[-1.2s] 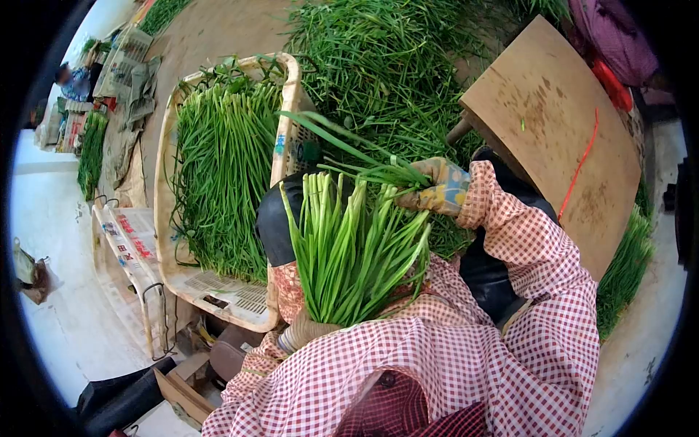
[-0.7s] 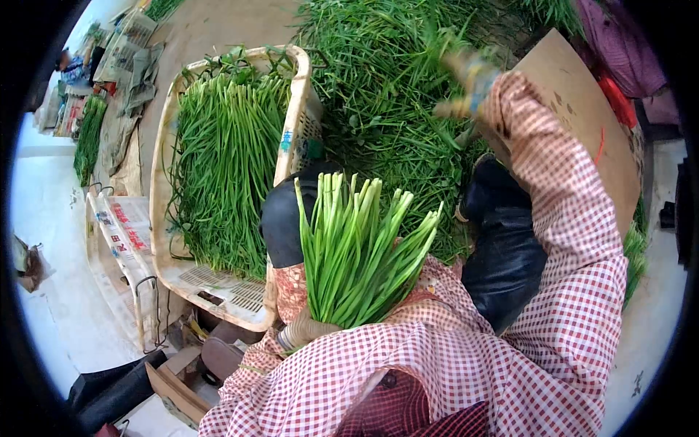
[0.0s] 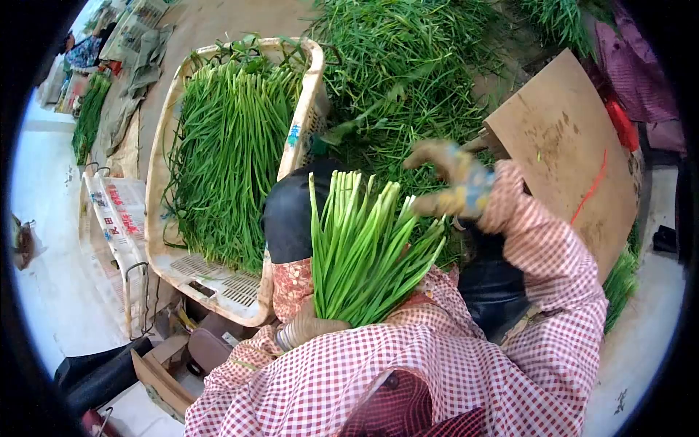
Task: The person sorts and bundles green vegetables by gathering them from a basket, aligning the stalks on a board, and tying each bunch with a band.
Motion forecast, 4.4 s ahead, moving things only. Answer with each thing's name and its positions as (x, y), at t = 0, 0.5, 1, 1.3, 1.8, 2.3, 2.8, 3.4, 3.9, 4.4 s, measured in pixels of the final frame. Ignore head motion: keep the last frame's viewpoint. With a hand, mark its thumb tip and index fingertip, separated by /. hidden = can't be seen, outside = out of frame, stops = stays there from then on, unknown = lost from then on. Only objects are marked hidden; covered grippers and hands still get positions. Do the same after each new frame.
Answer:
bunch of green chives: (363, 253) (384, 257) (372, 261) (346, 260) (372, 271) (421, 275) (435, 266) (459, 270) (430, 197) (484, 131)
left hand: (347, 335)/(351, 291) (361, 329)/(357, 284) (353, 334)/(355, 289) (332, 338)/(344, 301) (357, 345)/(350, 279) (374, 334)/(382, 264) (433, 294)/(428, 209) (345, 320)/(340, 253) (454, 239)/(516, 258) (479, 223)/(506, 209)
right hand: (417, 198)/(417, 157) (436, 141)/(433, 137) (440, 113)/(440, 119) (474, 206)/(462, 200) (493, 235)/(446, 178) (483, 248)/(458, 178) (500, 263)/(468, 190) (600, 193)/(580, 161) (505, 217)/(551, 215) (491, 339)/(489, 282)

